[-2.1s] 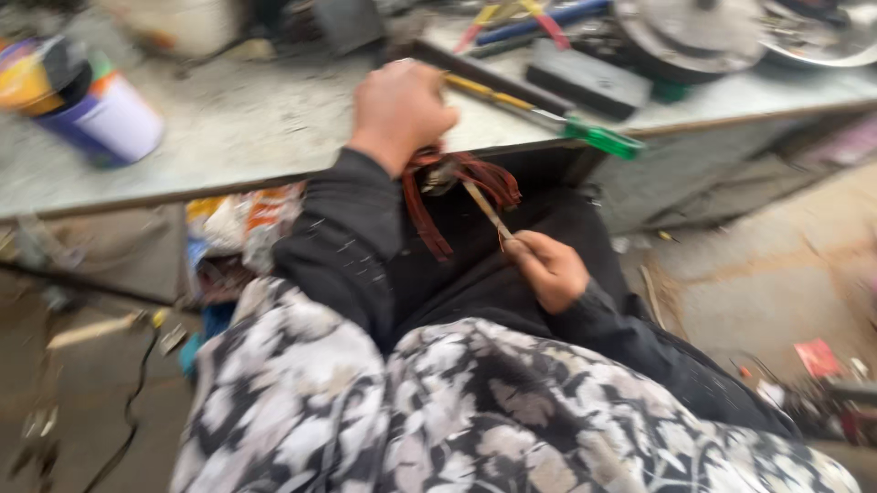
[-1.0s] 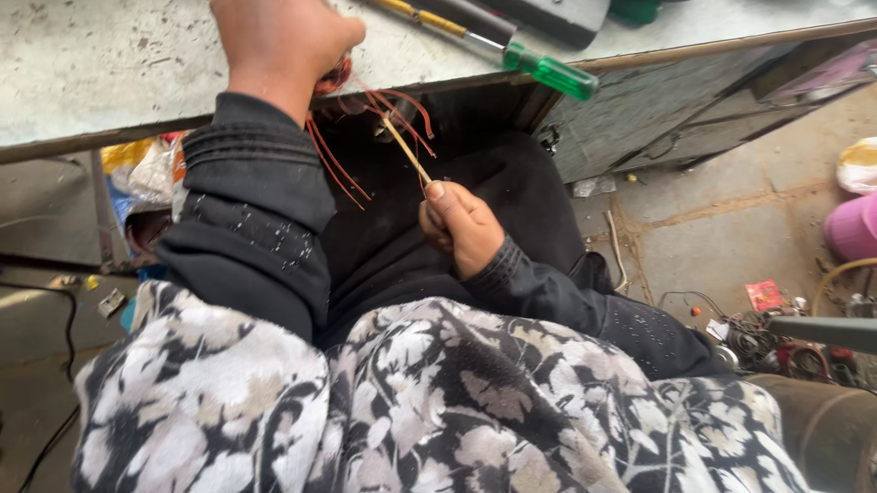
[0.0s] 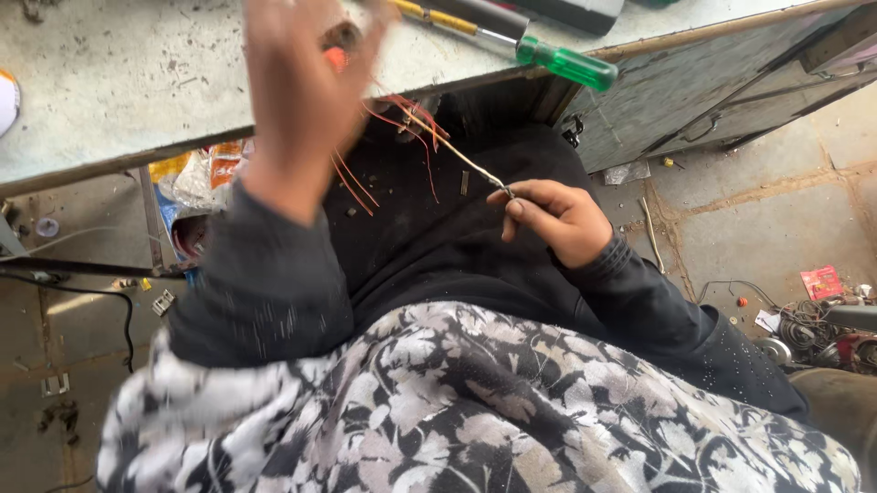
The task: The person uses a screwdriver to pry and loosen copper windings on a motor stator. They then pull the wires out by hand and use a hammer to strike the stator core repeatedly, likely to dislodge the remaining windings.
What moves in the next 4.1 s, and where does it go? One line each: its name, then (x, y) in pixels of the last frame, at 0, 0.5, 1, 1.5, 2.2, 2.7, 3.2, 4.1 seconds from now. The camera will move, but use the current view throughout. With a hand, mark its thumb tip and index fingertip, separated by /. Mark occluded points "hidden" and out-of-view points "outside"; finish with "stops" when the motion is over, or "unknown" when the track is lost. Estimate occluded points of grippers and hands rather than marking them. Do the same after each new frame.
motor stator with copper windings: (322, 41) (322, 41) (322, 41) (322, 41) (337, 56) (335, 47) (241, 42) (256, 45)
pale yellow wire sleeve: (459, 155) (487, 196) (492, 187) (482, 196) (473, 186) (507, 211) hidden hidden
grey wire sleeve: hidden hidden hidden (435, 210) (435, 210) (435, 210) (435, 210) (368, 150)
left hand: (389, 19)/(361, 2) (464, 188)/(478, 181) (464, 189)/(466, 177) (440, 176)/(454, 148) (374, 26)/(362, 6) (364, 24)/(360, 6) outside/(239, 17) (269, 20)/(263, 8)
right hand: (513, 207)/(494, 201) (512, 214)/(509, 204) (520, 207)/(513, 201) (527, 218)/(518, 202) (519, 226)/(509, 219) (549, 257)/(542, 252) (767, 397)/(767, 382) (387, 174)/(382, 182)

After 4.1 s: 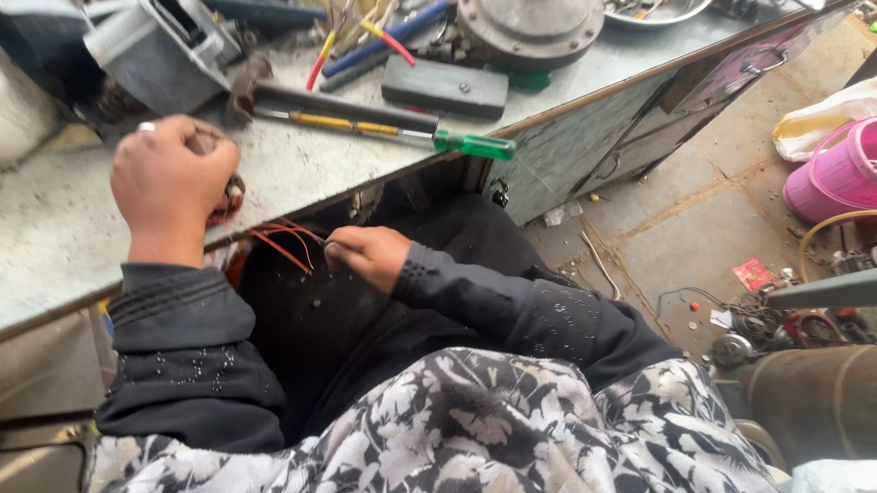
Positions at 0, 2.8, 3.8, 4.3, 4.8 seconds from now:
motor stator with copper windings: (208, 171) (204, 181) (207, 178) (187, 181) (187, 181)
grey wire sleeve: (318, 238) (321, 253) (372, 283) (392, 268) (386, 270)
left hand: (218, 150)/(211, 142) (201, 137)/(202, 150) (214, 144)/(209, 148) (332, 211)/(322, 186) (366, 264)/(371, 263)
right hand: (338, 256)/(335, 263) (346, 251)/(330, 265) (392, 279)/(397, 302) (413, 282)/(395, 280) (416, 281)/(410, 278)

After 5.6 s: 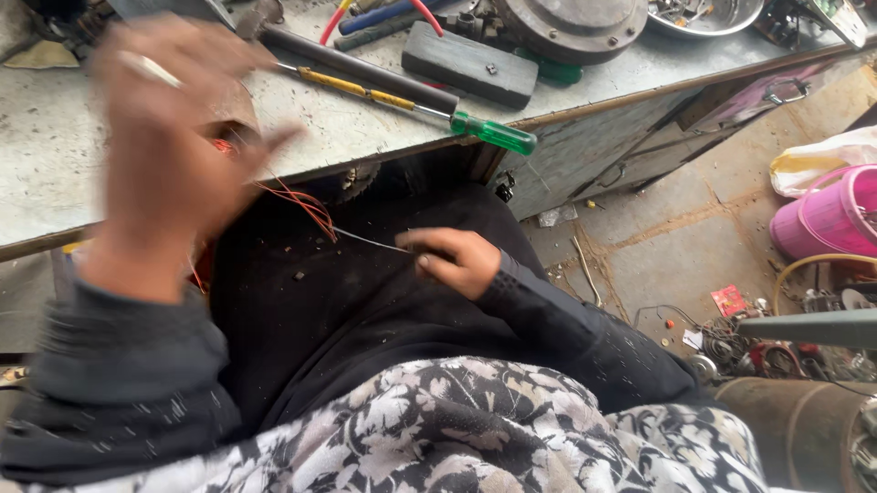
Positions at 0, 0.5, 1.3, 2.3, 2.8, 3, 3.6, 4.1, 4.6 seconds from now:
motor stator with copper windings: (219, 116) (220, 125) (216, 115) (200, 118) (193, 130) (195, 133) (193, 141) (205, 154) (225, 155)
green-handled screwdriver with yellow shaft: (408, 105) (408, 105) (408, 105) (408, 105) (407, 124) (408, 125) (435, 157) (441, 203) (457, 173)
grey wire sleeve: (373, 242) (349, 253) (460, 297) hidden hidden hidden hidden hidden hidden
left hand: (302, 140)/(256, 78) (259, 107)/(213, 69) (233, 112)/(206, 84) (207, 133)/(159, 90) (201, 138)/(167, 99) (207, 140)/(162, 103) (206, 151)/(169, 114) (261, 200)/(174, 115) (287, 203)/(183, 104)
right hand: (425, 258)/(404, 241) (376, 268)/(365, 267) (499, 324)/(498, 337) (425, 241)/(411, 194) (460, 157)/(461, 131) (458, 162)/(470, 130) (481, 233)/(476, 182) (521, 264)/(494, 209) (547, 214)/(498, 174)

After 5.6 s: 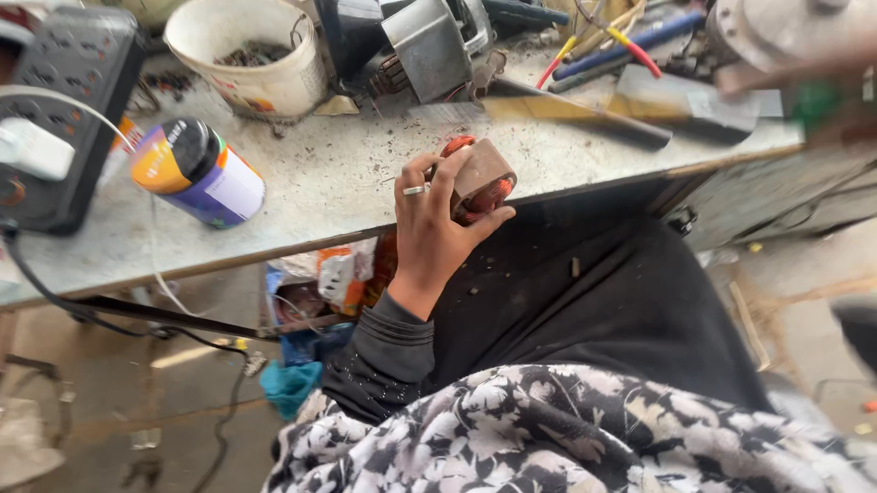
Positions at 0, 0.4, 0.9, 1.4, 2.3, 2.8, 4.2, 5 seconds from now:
motor stator with copper windings: (476, 178) (483, 185) (489, 190) (480, 157) (461, 157) (470, 155) (466, 154) (469, 146)
green-handled screwdriver with yellow shaft: (671, 107) (662, 134) (562, 144) (573, 151) stops
claw hammer with dark handle: (565, 110) (565, 110) (565, 110) (565, 110) (571, 119) (612, 104) (606, 124) (554, 154)
left hand: (512, 217)/(468, 152) (500, 226)/(480, 156) (505, 225)/(491, 175) (464, 153)/(453, 114) (490, 133)/(443, 110) (503, 199)/(472, 115) (493, 196)/(457, 123) (495, 191)/(461, 116)
right hand: (697, 129)/(683, 107) (733, 188)/(714, 142) (616, 169)/(622, 137) (703, 167)/(697, 147) (600, 142)/(601, 120) (652, 134)/(641, 99) (597, 204)/(592, 129) (568, 208)/(571, 139)

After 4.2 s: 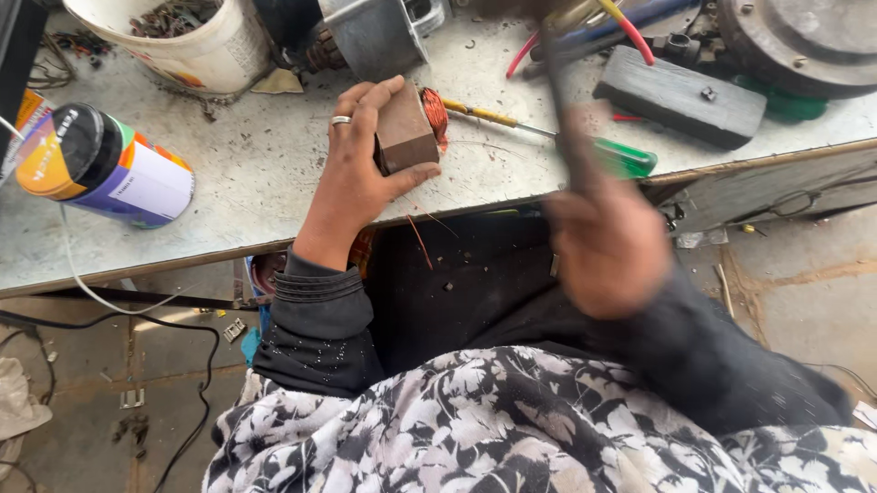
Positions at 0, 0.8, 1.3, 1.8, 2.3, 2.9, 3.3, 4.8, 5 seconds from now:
green-handled screwdriver with yellow shaft: (534, 130) (534, 130) (534, 130) (534, 130) (534, 130) (534, 130) (534, 130) (542, 143) (613, 163)
claw hammer with dark handle: (565, 110) (503, 140) (522, 109) (500, 142) (553, 161) (537, 191) (578, 130) (583, 97) (583, 97)
left hand: (442, 179)/(396, 88) (445, 173)/(400, 79) (439, 169)/(394, 77) (438, 169)/(394, 78) (426, 148)/(406, 79) (408, 126)/(405, 93) (418, 127)/(408, 92) (433, 139)/(409, 99) (429, 137)/(412, 98)
right hand: (554, 206)/(548, 114) (523, 204)/(529, 119) (540, 215)/(543, 151) (509, 209)/(503, 114) (560, 233)/(579, 155) (548, 248)/(554, 180) (615, 197)/(610, 136) (581, 176)/(575, 134) (653, 216)/(639, 171)

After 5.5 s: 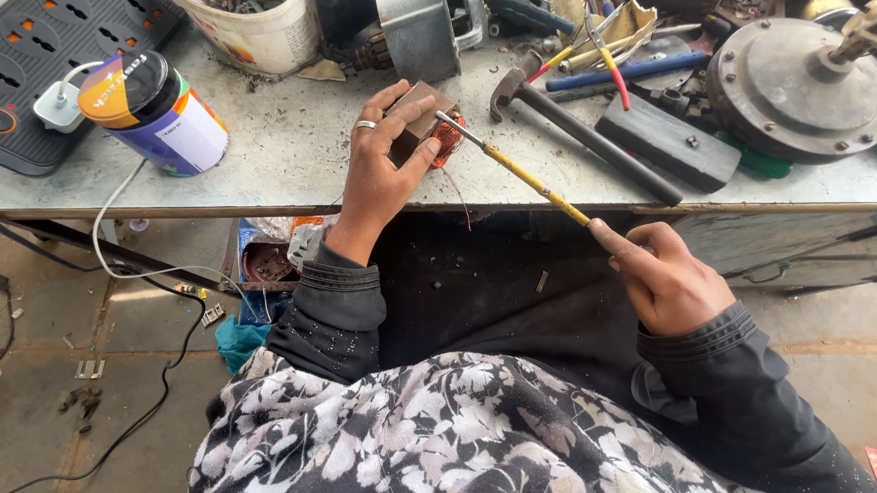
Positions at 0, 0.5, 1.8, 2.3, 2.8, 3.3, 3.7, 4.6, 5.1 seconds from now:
motor stator with copper windings: (426, 125) (420, 123) (423, 122) (427, 128) (427, 150) (426, 139) (431, 140) (424, 144) (436, 154)
green-handled screwdriver with yellow shaft: (569, 208) (544, 219) (525, 166) (510, 196) (504, 205) (506, 191) (508, 192) (563, 199) (540, 147)
left hand: (439, 145)/(431, 107) (435, 141)/(425, 105) (448, 106)/(424, 102) (456, 87)/(454, 100) (453, 120)/(449, 129) (473, 114)/(444, 129) (475, 119)/(445, 122) (445, 170)/(393, 131) (410, 166)/(393, 168)
right hand: (618, 271)/(595, 223) (585, 282)/(574, 243) (592, 241)/(542, 171) (562, 266)/(542, 217) (543, 265)/(525, 219) (544, 268)/(529, 213) (538, 255)/(529, 208) (603, 254)/(593, 217) (569, 217)/(576, 171)

